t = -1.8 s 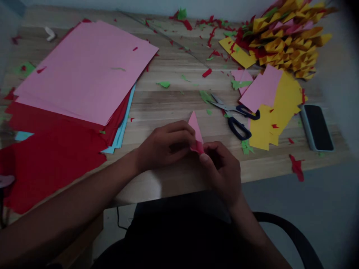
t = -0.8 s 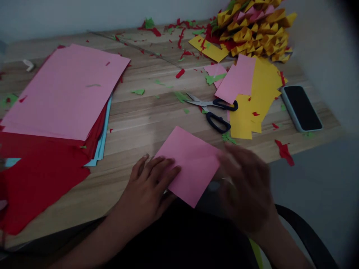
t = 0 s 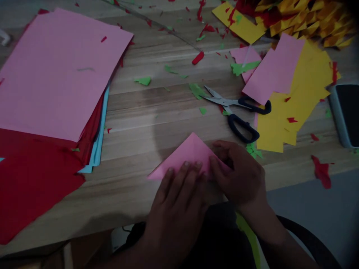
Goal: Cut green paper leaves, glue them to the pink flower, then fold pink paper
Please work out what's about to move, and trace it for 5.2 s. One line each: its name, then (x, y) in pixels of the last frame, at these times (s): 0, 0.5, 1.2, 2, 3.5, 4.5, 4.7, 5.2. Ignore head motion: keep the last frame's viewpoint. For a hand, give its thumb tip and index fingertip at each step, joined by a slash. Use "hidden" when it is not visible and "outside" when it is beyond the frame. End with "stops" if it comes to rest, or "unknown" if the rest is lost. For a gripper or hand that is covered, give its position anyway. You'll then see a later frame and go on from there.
pink origami paper square: (190, 161) (190, 161) (196, 160) (202, 163) (194, 163) (198, 222) (218, 203) (200, 177)
left hand: (202, 201)/(205, 177) (210, 205)/(210, 174) (199, 173)/(200, 162) (203, 173)/(211, 152) (146, 207)/(151, 179) (169, 219)/(170, 207) (190, 216)/(185, 182) (179, 190)/(177, 164)
right hand: (214, 156)/(213, 146) (219, 159)/(207, 154) (222, 164)/(218, 155) (204, 204)/(205, 176) (240, 215)/(233, 189) (234, 239)/(238, 228) (284, 252)/(257, 184) (225, 183)/(226, 167)

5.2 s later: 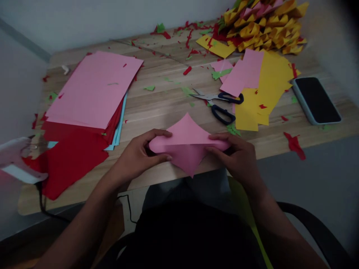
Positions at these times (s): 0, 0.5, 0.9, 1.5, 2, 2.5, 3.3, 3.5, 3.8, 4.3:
pink origami paper square: (188, 144) (190, 145) (191, 155) (190, 152) (185, 143) (181, 140) stops
left hand: (173, 152)/(172, 136) (166, 133)/(167, 132) (152, 122)/(154, 115) (180, 146)/(187, 141) (179, 153)/(190, 143) (170, 156)/(177, 152) (175, 160)/(181, 153) stops
right hand: (207, 148)/(208, 138) (206, 152)/(211, 123) (209, 141)/(205, 140) (201, 145)/(201, 126) (191, 175)/(180, 164) (185, 155)/(188, 160) stops

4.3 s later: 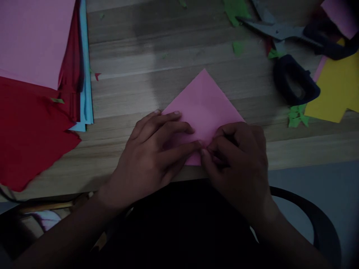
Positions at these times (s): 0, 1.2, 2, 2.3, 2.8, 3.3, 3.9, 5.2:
pink origami paper square: (201, 125) (204, 129) (208, 121) (206, 127) (203, 121) (201, 120) stops
left hand: (187, 155)/(202, 147) (188, 159)/(198, 143) (169, 162)/(189, 148) (185, 154)/(188, 148) (183, 151)/(193, 144) (172, 158)/(192, 157) (184, 163)/(196, 155) (171, 184)/(184, 179)
right hand: (205, 147)/(211, 156) (226, 164)/(238, 159) (202, 176)/(194, 159) (213, 179)/(204, 165) (204, 143)/(212, 149) (206, 140)/(212, 147) stops

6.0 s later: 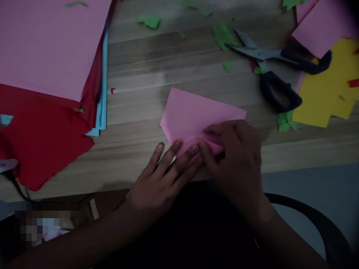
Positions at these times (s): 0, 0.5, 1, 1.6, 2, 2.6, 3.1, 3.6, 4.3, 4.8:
pink origami paper square: (199, 125) (199, 125) (200, 125) (202, 126) (204, 125) (210, 140) (204, 137) (201, 136) stops
left hand: (181, 176)/(202, 158) (183, 177)/(204, 160) (175, 180)/(196, 164) (181, 179)/(195, 164) (193, 184)/(196, 166) (183, 154)/(199, 142) (186, 165)/(197, 147) (178, 165)/(191, 160) (189, 167)/(192, 154) (188, 180)/(197, 165)
right hand: (203, 141)/(206, 133) (203, 173)/(204, 151) (216, 174)/(205, 151) (212, 162)/(199, 146) (228, 154)/(214, 140) (225, 182)/(214, 171) (208, 151)/(215, 156) (199, 144)/(208, 150) stops

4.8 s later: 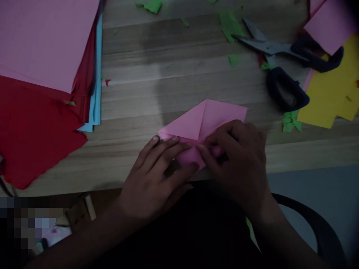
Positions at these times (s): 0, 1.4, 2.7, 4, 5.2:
pink origami paper square: (204, 133) (203, 135) (208, 132) (205, 132) (211, 136)
left hand: (187, 179)/(197, 165) (191, 167)/(203, 162) (193, 167)/(203, 161) (190, 167)/(203, 160) (188, 160)/(205, 152)
right hand: (201, 143)/(208, 147) (206, 142)/(207, 142) (221, 137)/(218, 130) (212, 139)/(205, 137) (203, 176)/(193, 170)

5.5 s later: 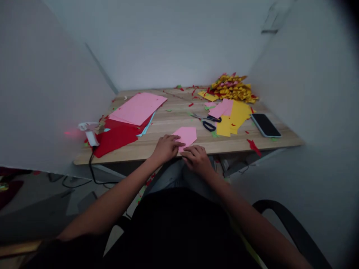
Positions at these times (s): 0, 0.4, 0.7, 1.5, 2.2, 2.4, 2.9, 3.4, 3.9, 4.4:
pink origami paper square: (185, 137) (179, 136) (179, 136) (179, 135) (179, 134) (179, 136) (179, 136) (180, 136) (176, 135) (177, 134)
left hand: (177, 146)/(183, 144) (189, 154)/(184, 142) (189, 158)/(185, 141) (182, 154)/(188, 139) (183, 155)/(188, 139) (184, 155)/(187, 138) (184, 155)/(187, 136) (184, 155)/(187, 136) (193, 156)/(188, 135) (185, 143)/(185, 134)
right hand: (184, 157)/(180, 154) (188, 138)/(186, 133) (187, 133)/(189, 128) (187, 130)/(190, 126) (186, 132)/(189, 125) (192, 137)/(189, 129) (199, 147)/(190, 132) (187, 134)/(188, 128) (185, 135)/(185, 128) (187, 135)/(188, 132)

